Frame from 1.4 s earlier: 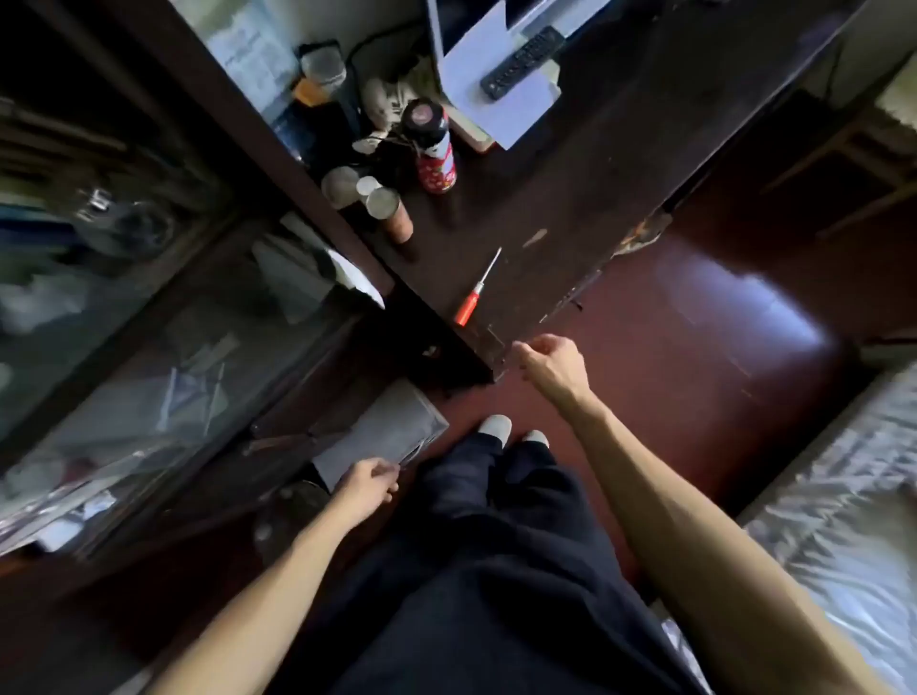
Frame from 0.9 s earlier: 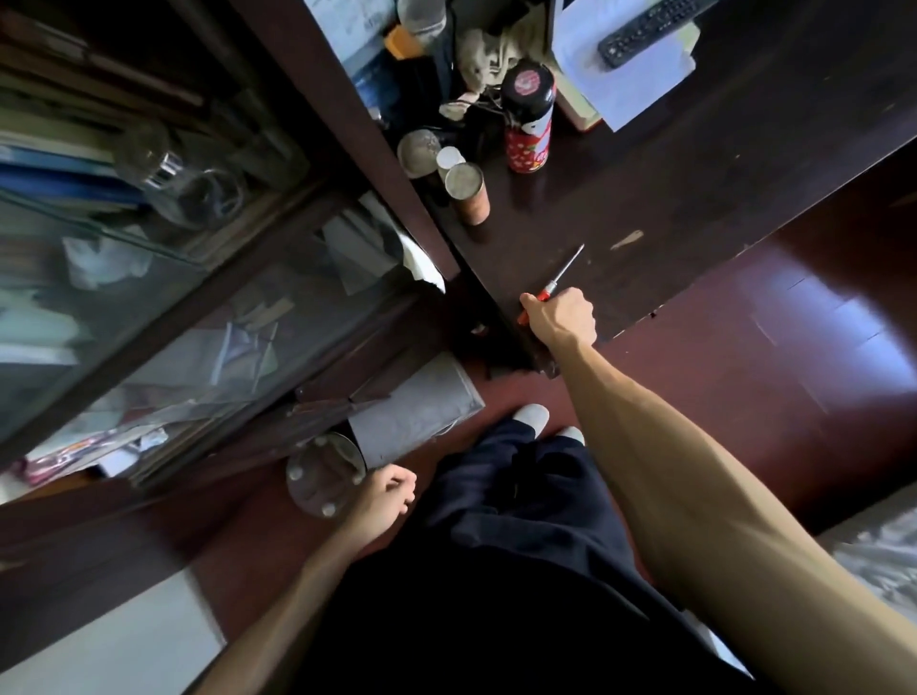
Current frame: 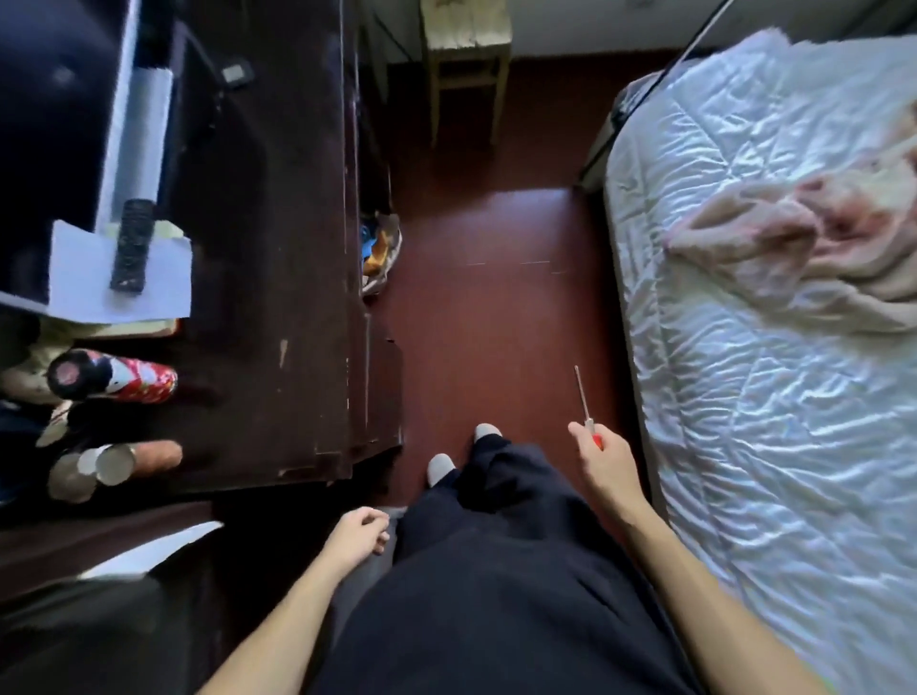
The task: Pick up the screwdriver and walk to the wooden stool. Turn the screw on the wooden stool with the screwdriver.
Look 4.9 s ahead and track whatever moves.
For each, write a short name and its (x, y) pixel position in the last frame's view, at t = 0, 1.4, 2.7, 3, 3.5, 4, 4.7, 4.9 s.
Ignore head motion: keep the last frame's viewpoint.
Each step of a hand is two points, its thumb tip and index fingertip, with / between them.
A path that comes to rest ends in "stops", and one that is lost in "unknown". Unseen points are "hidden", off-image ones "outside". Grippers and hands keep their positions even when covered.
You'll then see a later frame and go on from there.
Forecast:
red-handled screwdriver: (590, 427) (643, 54) outside outside (529, 7) (524, 12) outside outside
left hand: (378, 527)/(384, 532) (462, 102)/(468, 107) outside outside (502, 32)/(494, 27) stops
right hand: (574, 427)/(581, 456) (622, 89)/(639, 97) outside outside (522, 21)/(529, 31) (528, 23)/(526, 22) outside outside/(530, 1)

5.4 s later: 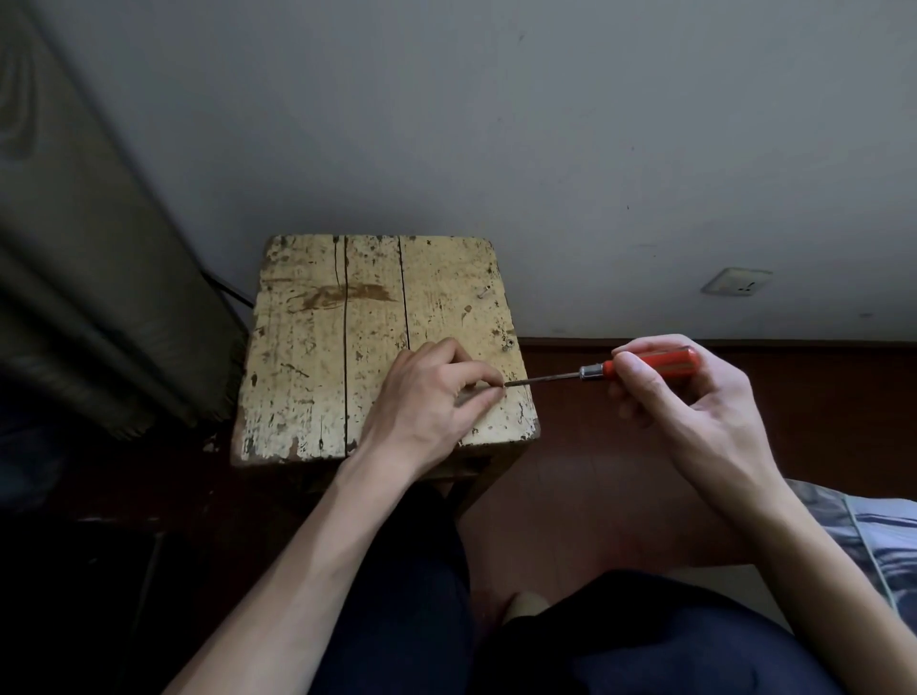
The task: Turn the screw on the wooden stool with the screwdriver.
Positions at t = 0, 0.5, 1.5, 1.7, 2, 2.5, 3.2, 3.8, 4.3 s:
red-handled screwdriver: (599, 370) (599, 374) (555, 340) (558, 343) (556, 343) (553, 345) (559, 343) (544, 344) (541, 354)
left hand: (502, 389)/(499, 379) (502, 389)/(500, 381) (503, 387)/(501, 375) (503, 386)/(502, 376) (501, 389)/(502, 379) (423, 356)/(426, 352) (315, 322)/(248, 301) stops
right hand: (627, 358)/(616, 359) (627, 360)/(619, 363) (578, 322)/(570, 278) (559, 321)/(584, 308) (582, 326)/(558, 270) (544, 318)/(590, 312) (568, 327)/(585, 314) (553, 342)/(545, 313) (539, 346)/(589, 328)

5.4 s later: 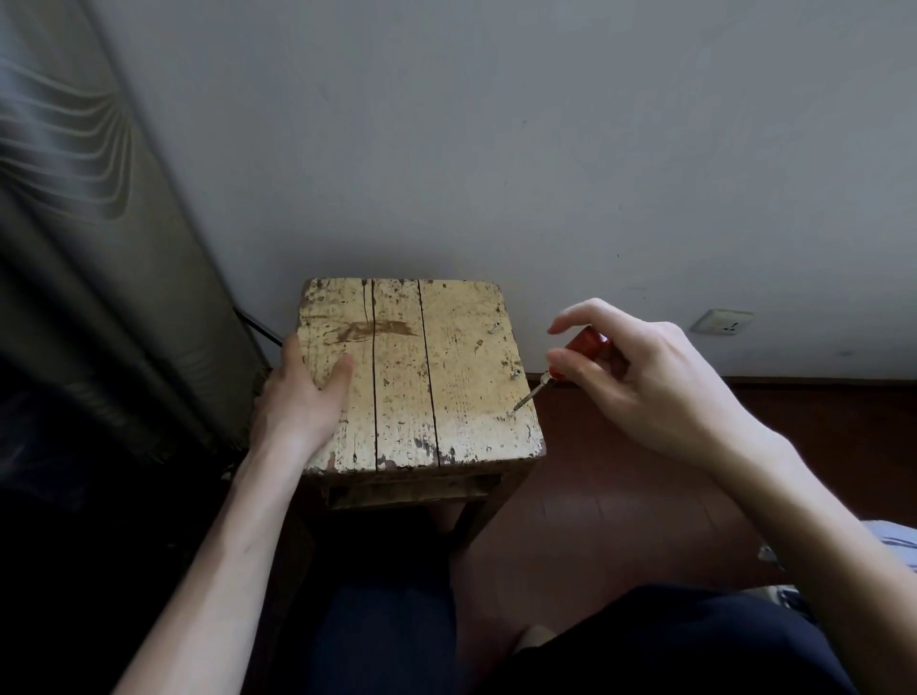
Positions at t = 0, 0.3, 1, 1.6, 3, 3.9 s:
right hand: (553, 360)/(558, 346) (566, 372)/(558, 359) (554, 369)/(560, 364) (550, 377)/(565, 364) (543, 375)/(563, 350) (533, 348)/(547, 335)

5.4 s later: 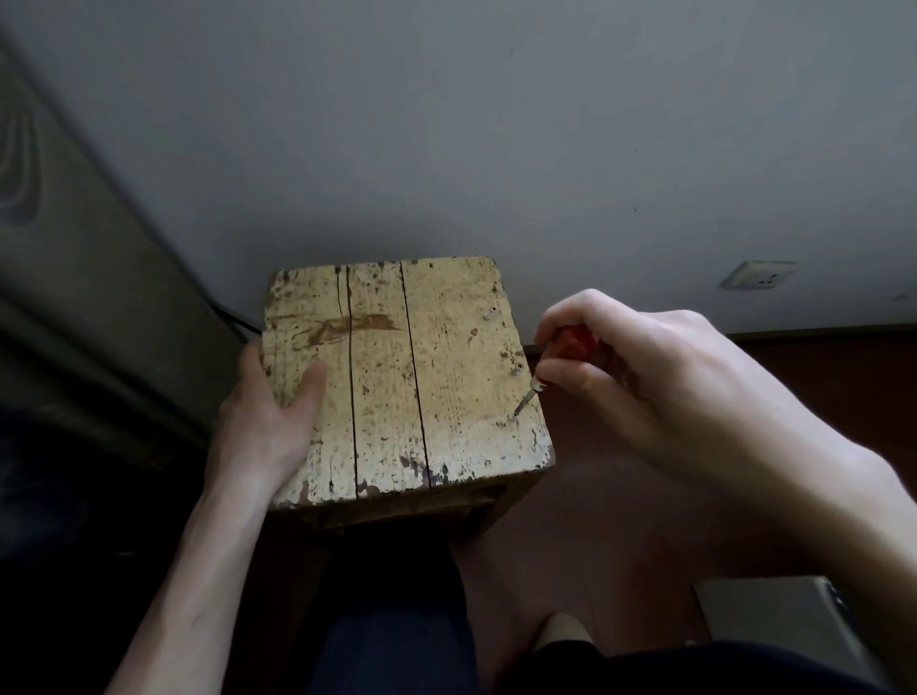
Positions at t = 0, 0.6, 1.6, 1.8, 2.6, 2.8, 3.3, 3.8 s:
red-handled screwdriver: (539, 384) (543, 350) (552, 376) (552, 374) (554, 376) (557, 376) (551, 382) (548, 378)
right hand: (545, 370)/(545, 341) (518, 359)/(522, 326) (558, 358)/(559, 328) (587, 363)/(551, 321) (568, 358)/(552, 316) (594, 364)/(556, 299) (562, 364)/(561, 319) (584, 365)/(543, 300)

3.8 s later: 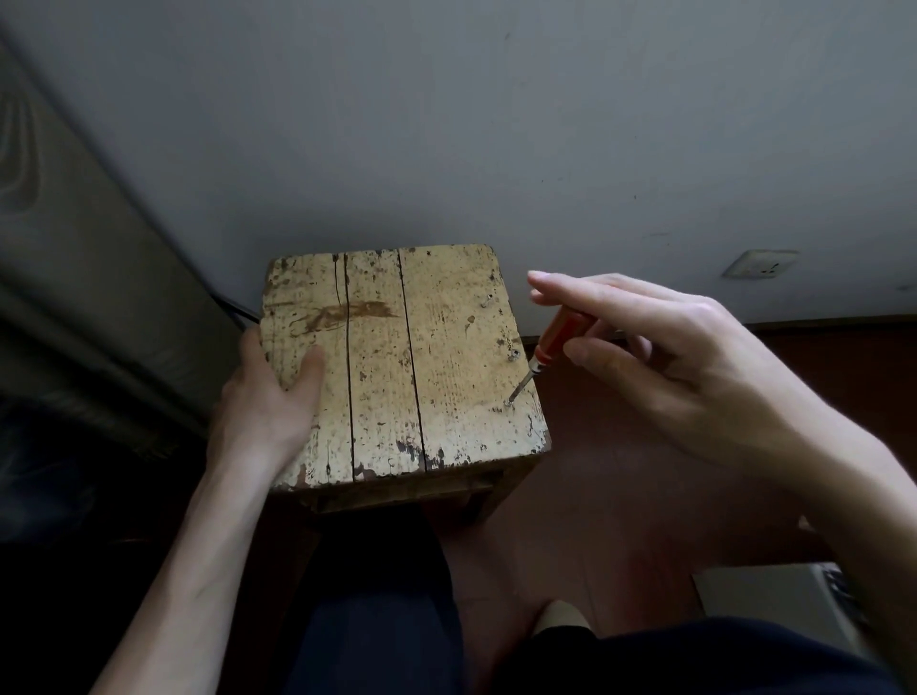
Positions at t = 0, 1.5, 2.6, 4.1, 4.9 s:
right hand: (576, 347)/(535, 281) (552, 356)/(533, 322) (542, 354)/(533, 314) (530, 344)/(576, 318) (525, 357)/(547, 329)

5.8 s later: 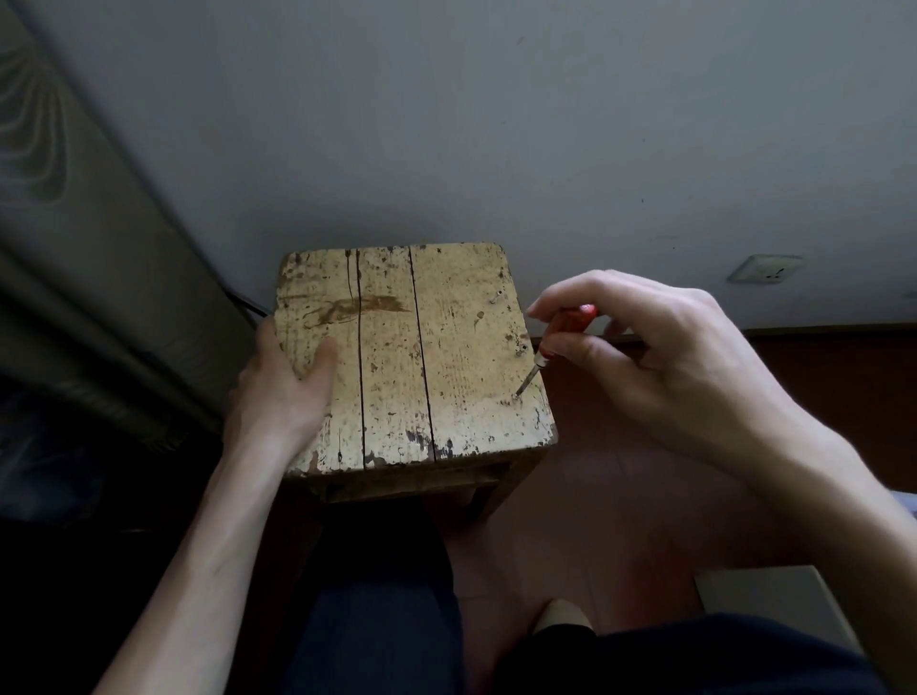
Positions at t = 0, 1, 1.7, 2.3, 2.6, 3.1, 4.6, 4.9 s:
right hand: (557, 338)/(542, 312) (557, 338)/(541, 294) (560, 336)/(536, 274) (532, 345)/(566, 307) (545, 336)/(542, 284) (542, 350)/(536, 313) (559, 337)/(533, 263) (553, 339)/(521, 292)

